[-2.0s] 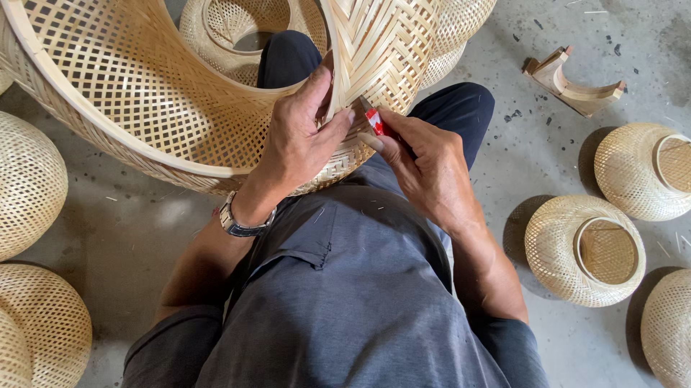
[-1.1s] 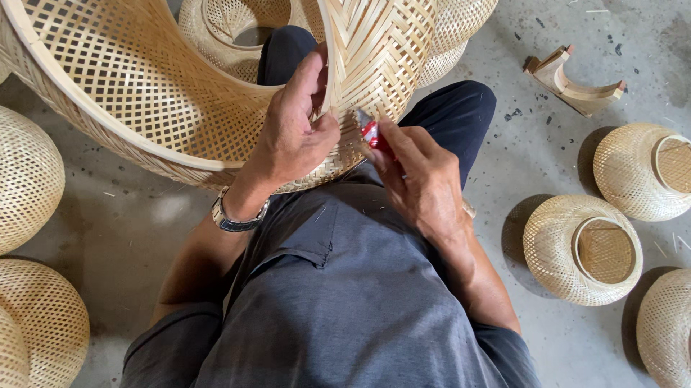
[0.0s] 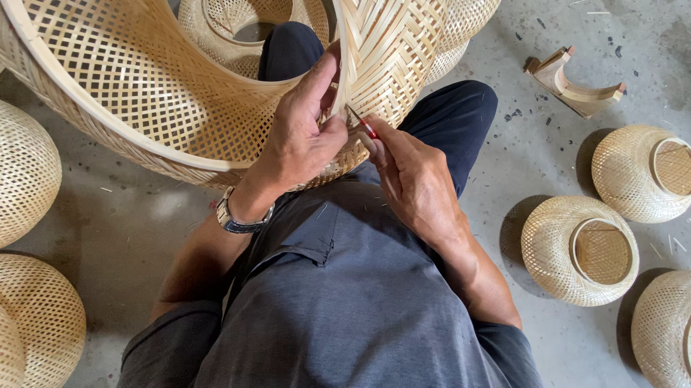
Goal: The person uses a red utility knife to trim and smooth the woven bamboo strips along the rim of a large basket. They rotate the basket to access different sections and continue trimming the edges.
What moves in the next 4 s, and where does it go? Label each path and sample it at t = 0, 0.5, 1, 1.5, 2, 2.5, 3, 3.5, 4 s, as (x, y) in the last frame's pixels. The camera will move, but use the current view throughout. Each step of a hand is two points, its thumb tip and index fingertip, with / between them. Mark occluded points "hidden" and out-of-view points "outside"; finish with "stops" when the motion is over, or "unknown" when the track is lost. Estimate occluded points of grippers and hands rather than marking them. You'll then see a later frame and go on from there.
red utility knife: (378, 140) (382, 127) (383, 129) (380, 134) (381, 135) (384, 131) (385, 134) (395, 129) (389, 129)
left hand: (339, 112)/(339, 47) (343, 109)/(331, 50) (345, 109)/(332, 47) (348, 106)/(335, 46) (353, 105)/(343, 42) (355, 100)/(349, 41) (352, 99)/(345, 45) (347, 102)/(342, 43) (350, 97)/(352, 54)
right hand: (365, 143)/(365, 117) (375, 131)/(371, 107) (379, 132)/(370, 113) (369, 134)/(369, 111) (375, 136)/(377, 109) (377, 131)/(378, 106) (373, 137)/(384, 98) (370, 133)/(379, 94) (369, 135)/(379, 94)

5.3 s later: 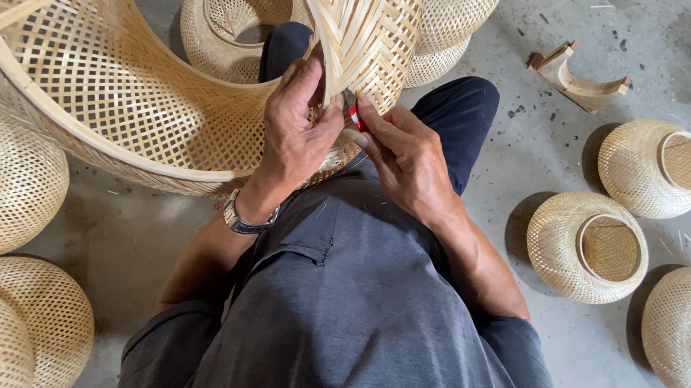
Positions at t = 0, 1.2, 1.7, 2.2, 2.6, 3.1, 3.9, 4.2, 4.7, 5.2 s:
large woven bamboo basket: (209, 92) (180, 103) (182, 107) (191, 90) (195, 88) (201, 88) (209, 87) (209, 87) (208, 89) (232, 86)
red utility knife: (365, 126) (344, 108) (357, 120) (380, 124) (368, 124) (372, 129) (383, 145) (377, 139) (428, 117) (442, 105)
left hand: (337, 93)/(343, 64) (306, 61)/(298, 21) (305, 67)/(304, 20) (318, 70)/(308, 31) (316, 80)/(299, 43) (316, 101)/(315, 62) (332, 98)/(327, 74) (331, 101)/(330, 65) (302, 86)/(319, 58) (326, 48)/(339, 56)
right hand: (353, 139)/(357, 95) (340, 123)/(345, 75) (351, 133)/(355, 92) (371, 137)/(383, 93) (361, 138)/(374, 89) (351, 133)/(350, 76) (363, 145)/(369, 98) (356, 141)/(362, 90) (393, 110)/(428, 68) (405, 92)/(448, 40)

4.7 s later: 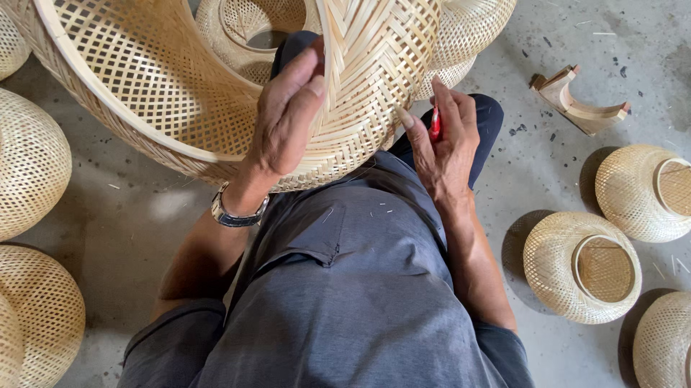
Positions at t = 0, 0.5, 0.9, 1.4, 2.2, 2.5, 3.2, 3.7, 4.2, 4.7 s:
large woven bamboo basket: (227, 86) (249, 85) (259, 85) (254, 85) (250, 81) (248, 79) (249, 78) (245, 75) (253, 64) (268, 78)
red utility knife: (436, 125) (451, 114) (452, 106) (448, 112) (441, 123) (435, 131) (399, 130) (407, 124) (438, 135) (441, 120)
left hand: (317, 88)/(335, 63) (343, 53)/(354, 62) (355, 68)/(359, 61) (363, 78)/(358, 34) (328, 72)/(334, 66) (324, 70)/(328, 52) (341, 91)/(344, 60) (341, 89)/(342, 55) (340, 91)/(316, 15) (353, 21)/outside
right hand: (403, 117)/(438, 78) (415, 100)/(459, 52) (419, 91)/(457, 45) (415, 96)/(453, 50) (416, 98)/(430, 66) (412, 109)/(418, 104) (390, 132)/(399, 100) (396, 116)/(403, 97) (399, 129)/(426, 96) (402, 120)/(454, 63)

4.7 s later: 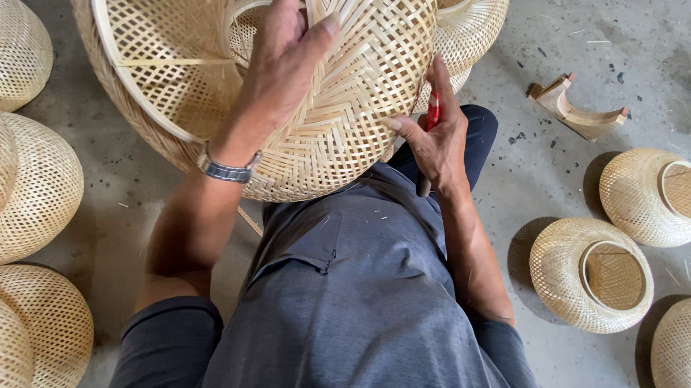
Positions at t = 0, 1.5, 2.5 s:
large woven bamboo basket: (257, 86) (246, 101) (250, 108)
red utility knife: (432, 121) (438, 105) (430, 97)
left hand: (334, 28)/outside (315, 72)/(336, 69) (327, 45)/(340, 50)
right hand: (392, 123)/(442, 64) (395, 113)/(436, 44) (403, 90)/(423, 48)

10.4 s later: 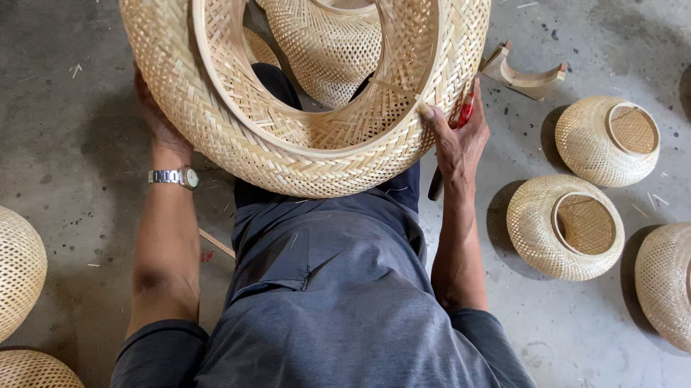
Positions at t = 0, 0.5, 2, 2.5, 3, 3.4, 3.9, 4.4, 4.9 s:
large woven bamboo basket: (306, 78) (353, 62) (309, 99) (298, 88) (280, 75) (243, 78) (216, 76) (170, 89) (109, 179)
red utility knife: (462, 121) (474, 121) (459, 108) (463, 121) (436, 126) (412, 134) (406, 135) (373, 126) (364, 114)
left hand: (131, 63)/(175, 45) (128, 55)/(163, 48) (371, 38)/(366, 53) unknown
right hand: (423, 104)/(474, 75) (440, 102)/(469, 84) (424, 93)/(461, 68) (442, 97)/(473, 70) (396, 116)/(443, 79) (374, 133)/(412, 89) (367, 135)/(403, 87) (339, 132)/(364, 81) (329, 114)/(337, 88)

